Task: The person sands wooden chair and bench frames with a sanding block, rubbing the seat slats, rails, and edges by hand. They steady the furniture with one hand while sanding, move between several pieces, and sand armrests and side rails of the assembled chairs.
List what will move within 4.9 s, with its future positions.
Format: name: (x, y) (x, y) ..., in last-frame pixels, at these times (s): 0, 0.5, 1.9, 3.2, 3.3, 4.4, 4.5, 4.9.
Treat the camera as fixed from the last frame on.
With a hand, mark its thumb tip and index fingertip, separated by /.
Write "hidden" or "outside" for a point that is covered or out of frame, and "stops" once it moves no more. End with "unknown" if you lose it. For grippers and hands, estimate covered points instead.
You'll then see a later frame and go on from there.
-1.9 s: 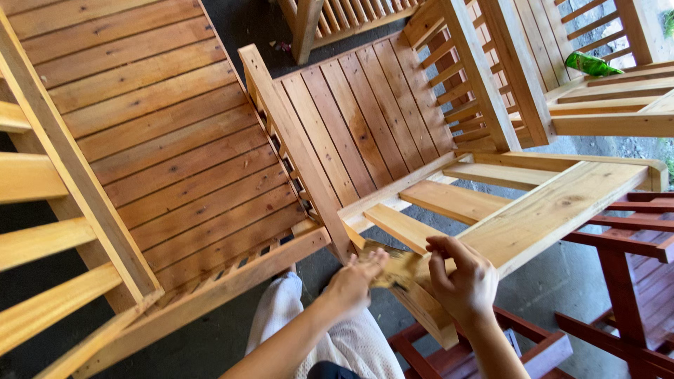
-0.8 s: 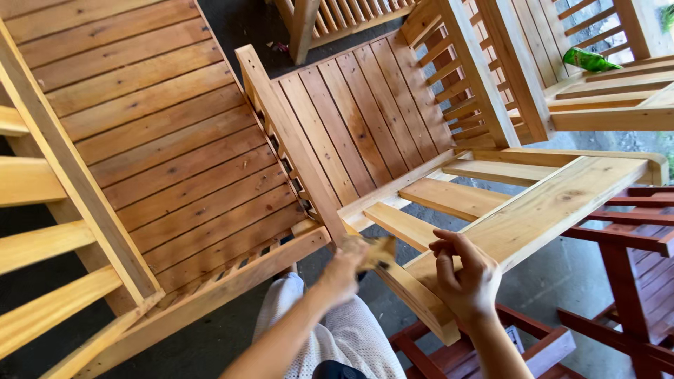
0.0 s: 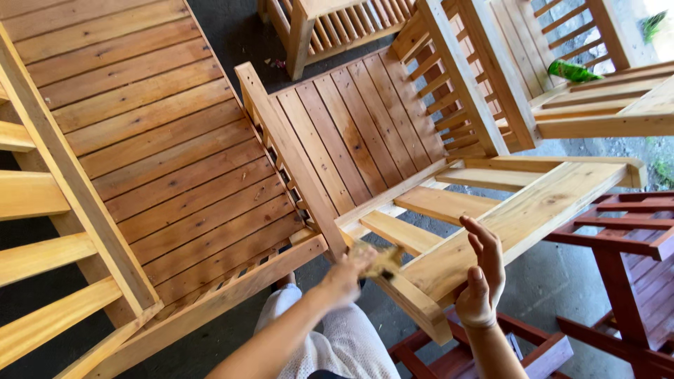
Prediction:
folded tan and black sandpaper: (379, 261) (401, 270) (423, 246) (384, 235) (390, 251) (377, 243) (357, 218) (360, 221)
left hand: (358, 282)/(386, 259) (380, 283)/(402, 262) (423, 255)/(425, 254) (383, 250)/(374, 252) (379, 273)/(371, 271) (371, 256)/(365, 264) (346, 230)/(351, 237) (318, 216)/(305, 213)
right hand: (477, 261)/(472, 218) (477, 265)/(474, 226) (475, 274)/(480, 237) (445, 271)/(443, 237) (443, 269)/(441, 235) (415, 231)/(379, 209) (411, 222)/(372, 210) (372, 230)/(375, 221)

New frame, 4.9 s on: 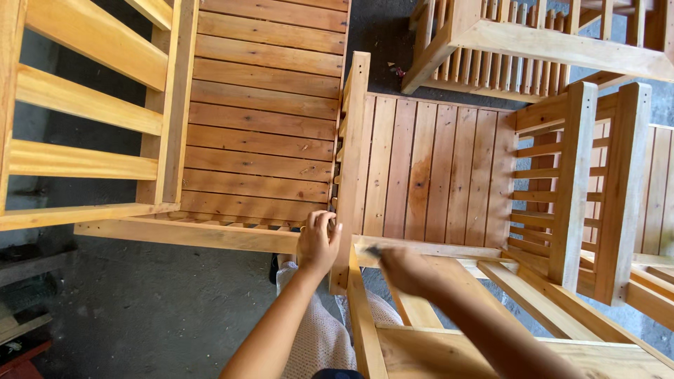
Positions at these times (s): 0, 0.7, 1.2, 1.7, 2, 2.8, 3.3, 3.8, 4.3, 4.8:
folded tan and black sandpaper: (376, 253) (372, 283) (370, 280) (374, 279) (366, 269) (395, 289) (396, 289) (394, 281) (387, 301) (401, 286)
left hand: (342, 223)/(333, 213) (348, 223)/(341, 213) (352, 234)/(360, 209) (347, 231)/(349, 202) stops
right hand: (381, 268)/(390, 263) (368, 297)/(372, 286) (367, 296)/(369, 298) (357, 289)/(355, 283) (378, 278)/(374, 254) (360, 294)/(359, 277) (362, 304)/(359, 293) (364, 302)/(362, 285) (363, 325)/(359, 302) (371, 296)/(370, 280)

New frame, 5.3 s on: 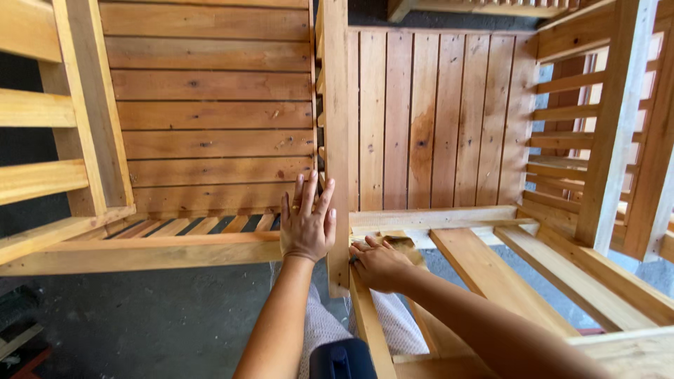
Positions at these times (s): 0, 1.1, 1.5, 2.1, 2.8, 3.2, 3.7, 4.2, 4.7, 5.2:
folded tan and black sandpaper: (396, 249) (383, 240) (387, 241) (402, 260) (396, 248) (401, 250) (399, 254) (414, 274) (424, 287) (405, 256)
right hand: (351, 258)/(349, 243) (343, 266)/(339, 245) (336, 261)/(337, 240) (353, 272)/(344, 257) (352, 269)/(347, 254) (354, 267)/(347, 253) (350, 269)/(347, 251) (375, 311)/(358, 284) (374, 306)/(363, 283) (353, 268)/(347, 256)

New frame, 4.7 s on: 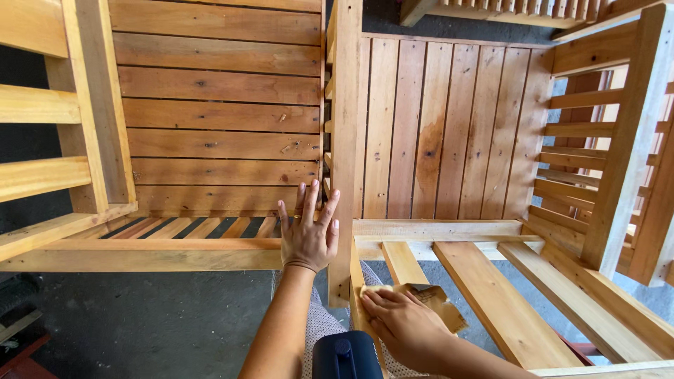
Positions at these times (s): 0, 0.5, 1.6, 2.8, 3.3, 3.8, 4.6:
folded tan and black sandpaper: (423, 301) (405, 266) (376, 231) (385, 247) (386, 244) (383, 235) (387, 243)
right hand: (372, 318)/(361, 292) (353, 276)/(347, 263) (333, 239)/(334, 228) (345, 256)/(339, 247) (345, 253)/(342, 241) (343, 244)/(340, 235) (342, 251)/(338, 240)

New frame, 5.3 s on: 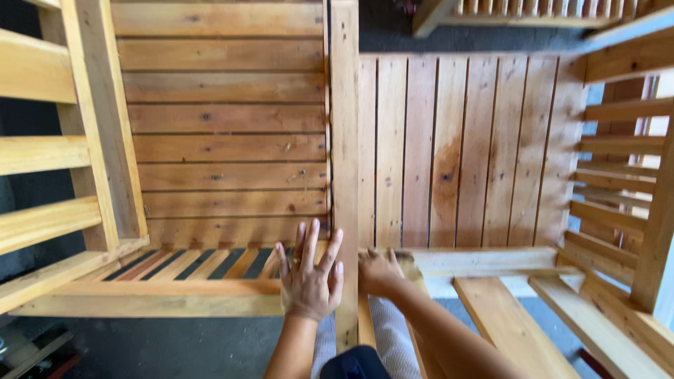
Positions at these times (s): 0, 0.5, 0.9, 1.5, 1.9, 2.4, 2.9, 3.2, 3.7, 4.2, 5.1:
folded tan and black sandpaper: (401, 263) (410, 279) (410, 273) (404, 261) (406, 261) (401, 261) (394, 199) (383, 151) (378, 39) (381, 131) (371, 33)
left hand: (339, 263)/(339, 228) (340, 261)/(341, 228) (339, 260)/(339, 228) (341, 262)/(340, 229) (339, 261)/(340, 227) (337, 259)/(338, 227) (343, 242)/(336, 208) (327, 229)/(320, 200) (285, 195)/(281, 166) (272, 149)/(268, 114) (272, 115)/(269, 77)
right hand: (357, 278)/(352, 249) (362, 294)/(356, 272) (358, 280)/(355, 262) (363, 277)/(359, 260) (358, 269)/(356, 255) (355, 271)/(352, 253) (401, 210)/(401, 191) (342, 179)/(361, 141) (330, 54)/(359, 7) (334, 147)/(354, 112) (336, 33)/(342, 32)

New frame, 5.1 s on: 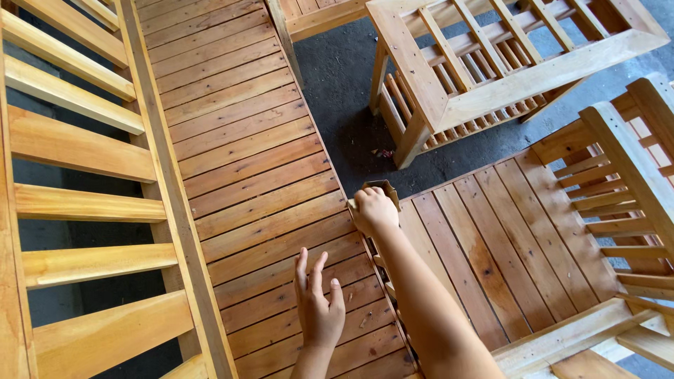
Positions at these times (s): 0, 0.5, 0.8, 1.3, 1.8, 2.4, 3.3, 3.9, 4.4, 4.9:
folded tan and black sandpaper: (377, 193) (356, 272) (360, 184) (361, 207) (363, 205) (369, 200) (362, 205) (366, 203) (370, 197) (401, 280)
left hand: (333, 282)/(324, 255) (357, 283)/(366, 253) (362, 201)/(360, 186) (366, 215)/(367, 199) (366, 216)/(367, 203) (371, 219)/(375, 207) (366, 217)/(366, 202) (374, 212)/(373, 202) (377, 226)/(378, 209) (387, 304)/(407, 282)
right hand: (353, 202)/(356, 199) (375, 258)/(364, 267) (399, 222)/(397, 228) (395, 240)/(392, 254) (395, 245)/(392, 256) (396, 246)/(392, 257) (394, 246)/(395, 248) (396, 247)/(395, 254) (398, 246)/(396, 251) (452, 297)/(446, 291)

